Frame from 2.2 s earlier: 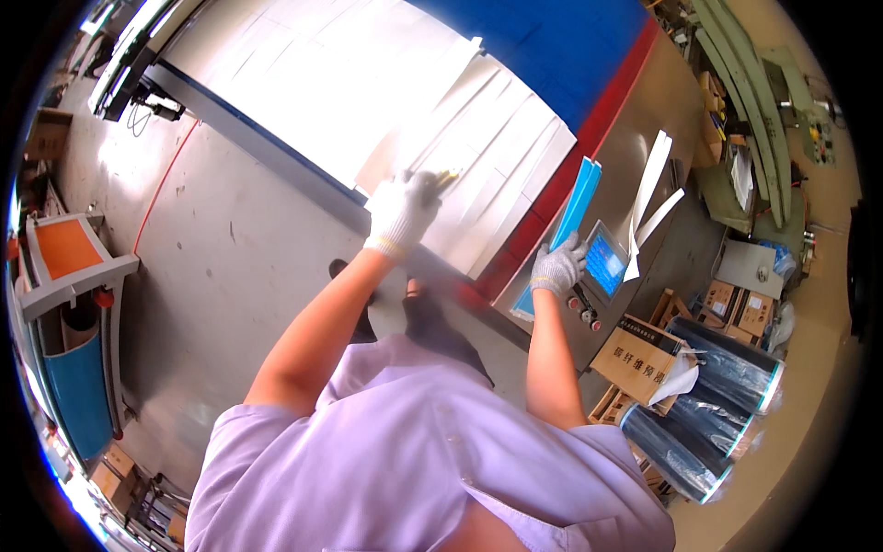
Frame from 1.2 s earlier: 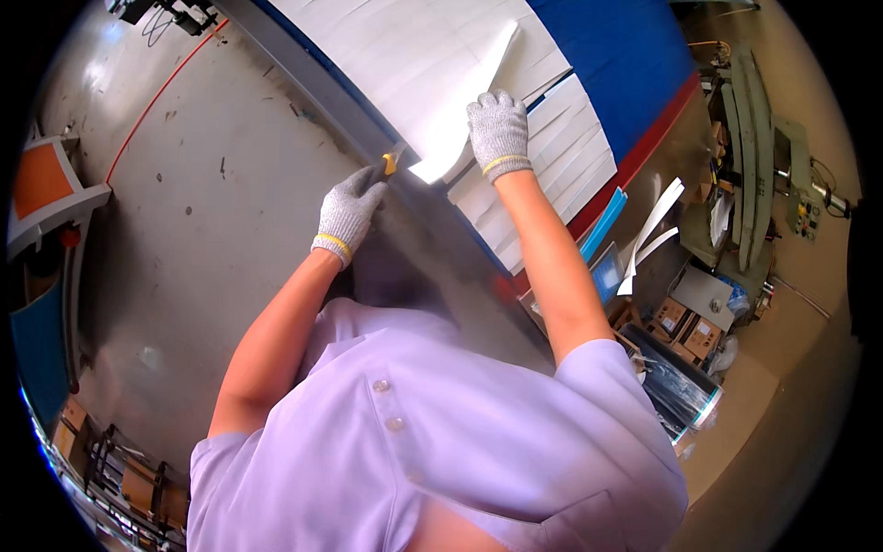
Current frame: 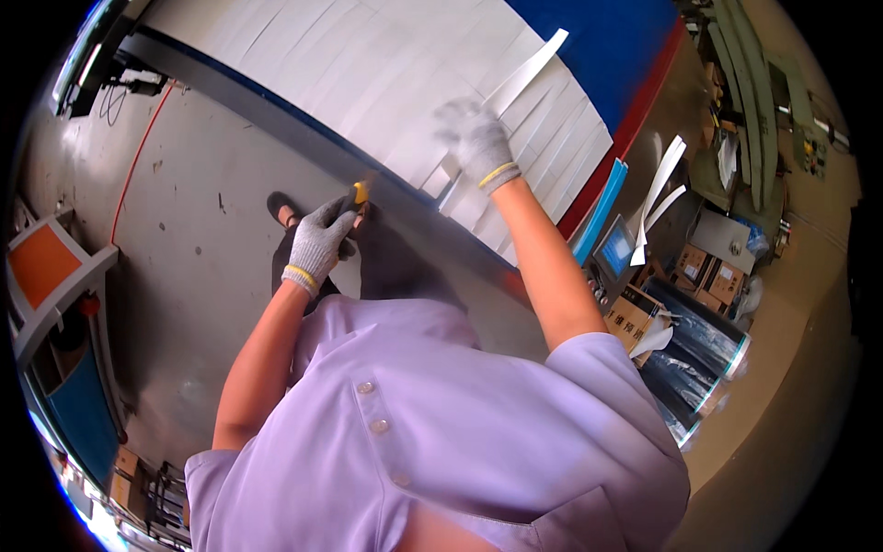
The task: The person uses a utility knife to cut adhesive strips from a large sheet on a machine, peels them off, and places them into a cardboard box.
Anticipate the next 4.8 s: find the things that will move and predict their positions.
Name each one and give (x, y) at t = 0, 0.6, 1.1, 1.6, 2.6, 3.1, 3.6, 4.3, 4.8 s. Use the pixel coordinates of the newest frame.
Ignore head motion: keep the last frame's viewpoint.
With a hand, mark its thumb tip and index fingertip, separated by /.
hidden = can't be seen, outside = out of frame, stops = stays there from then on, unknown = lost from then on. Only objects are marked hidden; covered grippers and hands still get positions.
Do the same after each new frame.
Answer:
yellow and black utility knife: (353, 199) (367, 198) (360, 195) (364, 193) (367, 177) (378, 165) (377, 165) (377, 165) (380, 176)
left hand: (354, 214)/(353, 204) (362, 215)/(360, 204) (358, 213)/(355, 202) (361, 212)/(357, 201) (364, 197)/(356, 186) (371, 184)/(370, 173) stops
right hand: (436, 139)/(437, 116) (422, 172)/(406, 137) (398, 173)/(405, 130) (422, 165)/(422, 129) (397, 170)/(406, 136) stops

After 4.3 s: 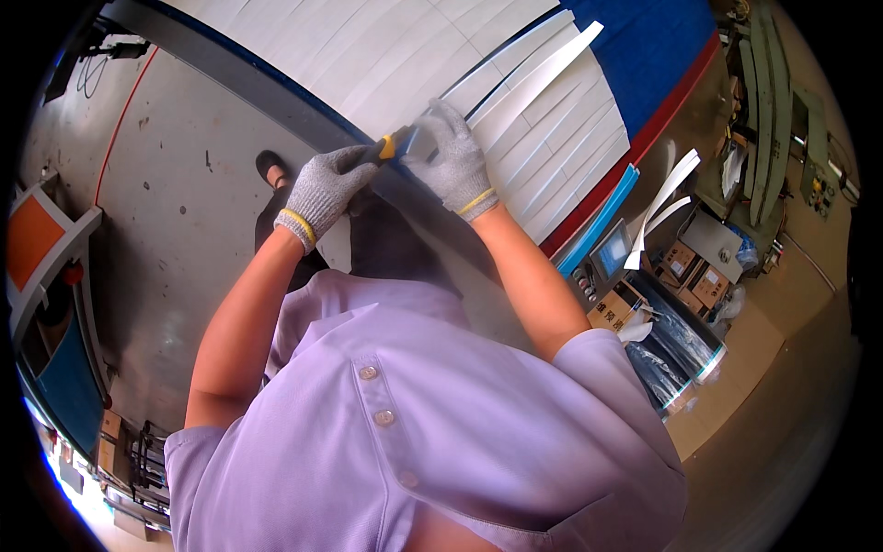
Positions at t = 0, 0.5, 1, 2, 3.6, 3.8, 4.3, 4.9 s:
yellow and black utility knife: (382, 149) (384, 161) (380, 149) (378, 146) (379, 150) (377, 151) (376, 149) (322, 164)
bunch of blue strips: hidden hidden hidden (466, 80) (472, 73) (472, 74) (484, 101) (443, 52)
white backing strip: (488, 75) (487, 75) (489, 75) (488, 76) (486, 81) (485, 80) (475, 82) (481, 58)
left hand: (374, 168)/(373, 156) (376, 174)/(375, 156) (372, 164)/(372, 154) (371, 162)/(372, 155) (370, 166)/(368, 152) (369, 166)/(367, 153) (369, 166)/(362, 154) (321, 185)/(321, 171)
right hand: (407, 159)/(421, 121) (406, 158)/(420, 121) (406, 159)/(420, 120) (409, 158)/(421, 121) (424, 155)/(417, 126) (427, 153)/(419, 128) (457, 163)/(446, 146) (407, 102)/(395, 92)

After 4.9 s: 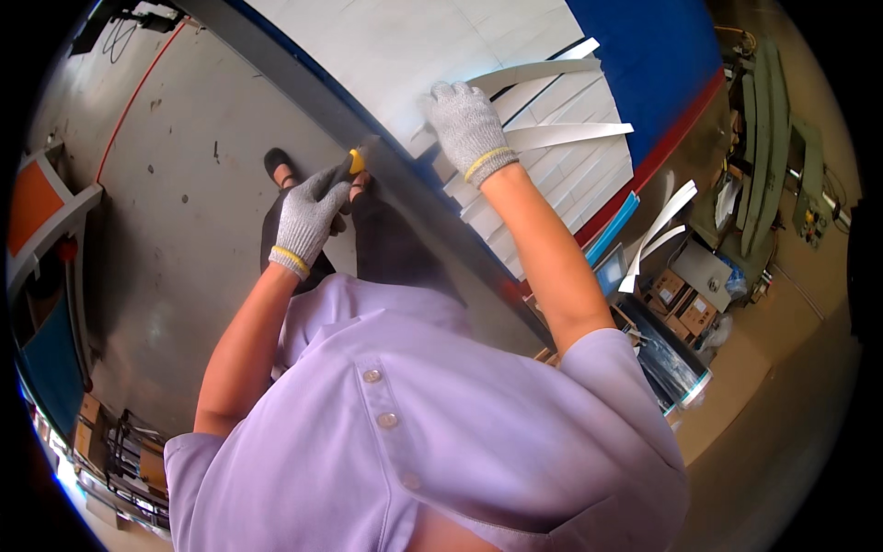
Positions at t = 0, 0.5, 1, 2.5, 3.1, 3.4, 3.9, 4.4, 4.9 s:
yellow and black utility knife: (349, 166) (367, 162) (357, 159) (374, 132) (412, 83) stops
bunch of blue strips: (476, 72) (469, 70) (479, 68) (475, 58) (484, 53) stops
left hand: (348, 185)/(345, 173) (358, 180)/(355, 166) (349, 180)/(349, 166) (365, 155)/(361, 137) (404, 98)/(401, 81) (402, 95)/(402, 82) (401, 93)/(402, 83) (402, 91)/(402, 81) (405, 88)/(404, 82)
right hand: (438, 115)/(427, 104) (435, 124)/(414, 103) (421, 141)/(423, 112) (409, 144)/(411, 96) (403, 147)/(411, 105) (401, 148)/(409, 105) (399, 147)/(407, 106) (401, 146)/(406, 109) (402, 154)/(410, 108)

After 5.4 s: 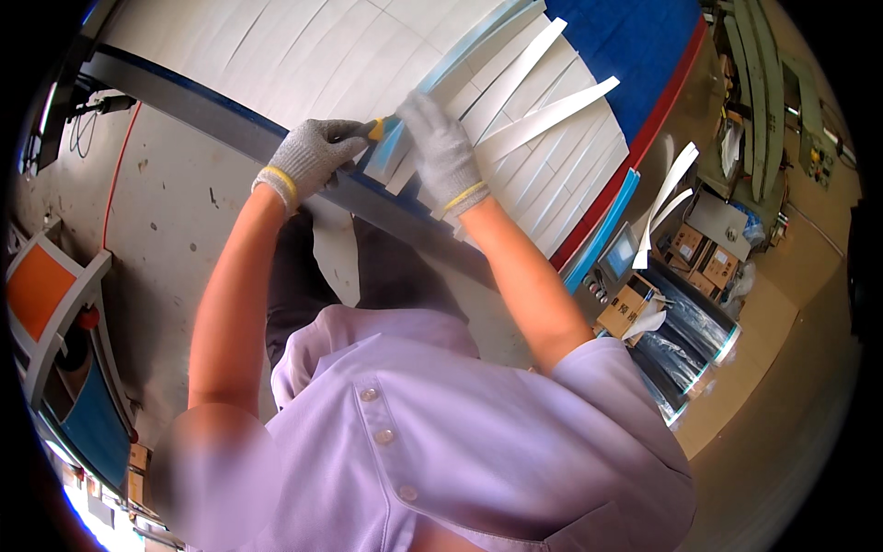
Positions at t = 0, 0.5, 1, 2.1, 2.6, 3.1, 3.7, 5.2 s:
yellow and black utility knife: (371, 131) (374, 136) (297, 188) (311, 191) (312, 189) (314, 186) (304, 182) (315, 175)
bunch of blue strips: (444, 69) (477, 90) (393, 48) (394, 58) (391, 66) (388, 67) (382, 71) (383, 61)
white backing strip: (459, 75) (435, 82) (445, 58) stops
left hand: (364, 140)/(366, 131) (363, 153)/(365, 130) (296, 209)/(295, 193) (310, 217)/(300, 198) (312, 214)/(301, 191) (311, 211)/(300, 184) (304, 207)/(291, 184) (312, 195)/(301, 179)
right hand: (423, 137)/(402, 107) (439, 157)/(431, 145) (369, 113)/(348, 96) (379, 119)/(352, 105) (379, 122)/(353, 106) (379, 122)/(346, 107) (375, 127)/(336, 119) (370, 126)/(347, 122)

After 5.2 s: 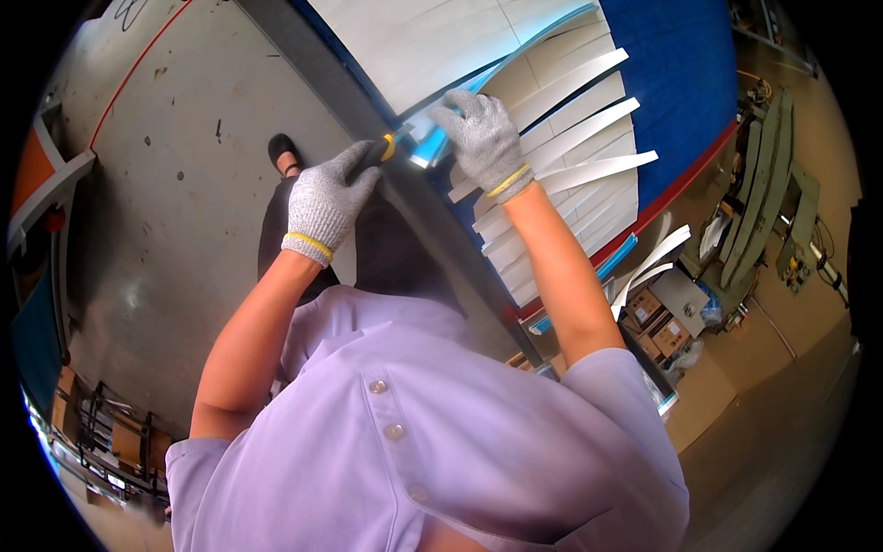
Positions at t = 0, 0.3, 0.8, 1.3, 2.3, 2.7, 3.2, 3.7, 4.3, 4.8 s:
yellow and black utility knife: (382, 149) (380, 140) (335, 114) (349, 119) (344, 110) (345, 83) (371, 59) (368, 60) stops
bunch of blue strips: (494, 72) (511, 70) (515, 24) (466, 29) (467, 35) stops
white backing strip: (505, 76) (480, 71) (530, 56) stops
left hand: (376, 169)/(363, 147) (370, 159)/(362, 135) (337, 135)/(331, 117) (343, 143)/(332, 115) (342, 136)/(330, 114) (339, 107)/(333, 84) (361, 71)/(356, 57) (358, 72)/(353, 60) (354, 74)/(348, 64) (351, 75)/(347, 66)
right hand: (454, 124)/(436, 112) (478, 113)/(458, 100) (449, 74)/(435, 56) (434, 78)/(413, 53) (435, 80)/(403, 54) (436, 84)/(406, 57) (434, 90)/(409, 62) (427, 90)/(411, 63) stops

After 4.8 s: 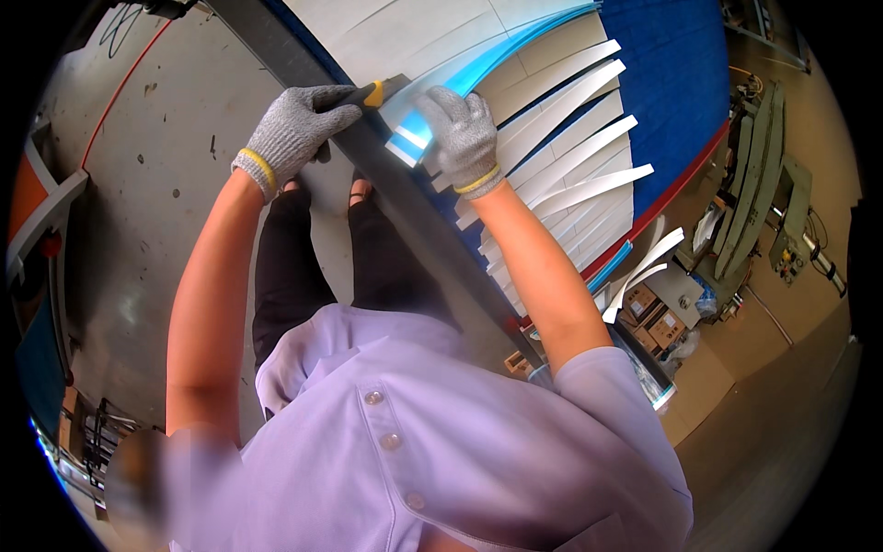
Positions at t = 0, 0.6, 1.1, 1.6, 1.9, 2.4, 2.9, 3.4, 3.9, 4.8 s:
yellow and black utility knife: (368, 95) (369, 95) (371, 97) (365, 102) (363, 105) (363, 108) (366, 115) (361, 114) (502, 189) (605, 302)
bunch of blue strips: (476, 69) (476, 69) (475, 69) (474, 65) (476, 64) (478, 65) (481, 67) (548, 123) (536, 194) (616, 280)
white backing strip: hidden hidden hidden (502, 67) (504, 66) (509, 64) (513, 63) (481, 59) (500, 50) (500, 50)
left hand: (359, 110)/(352, 96) (359, 111)/(352, 94) (360, 113)/(352, 93) (350, 117)/(350, 98) (349, 119)/(349, 104) (351, 121)/(347, 108) (354, 128)/(350, 115) (350, 132)/(344, 122) (511, 165)/(539, 184) (608, 323)/(602, 290)
right hand: (432, 123)/(419, 94) (433, 121)/(418, 95) (435, 122)/(419, 91) (440, 110)/(419, 84) (442, 111)/(424, 89) (443, 114)/(423, 92) (455, 116)/(431, 95) (521, 153)/(532, 129) (498, 277)/(492, 268) (557, 308)/(569, 317)

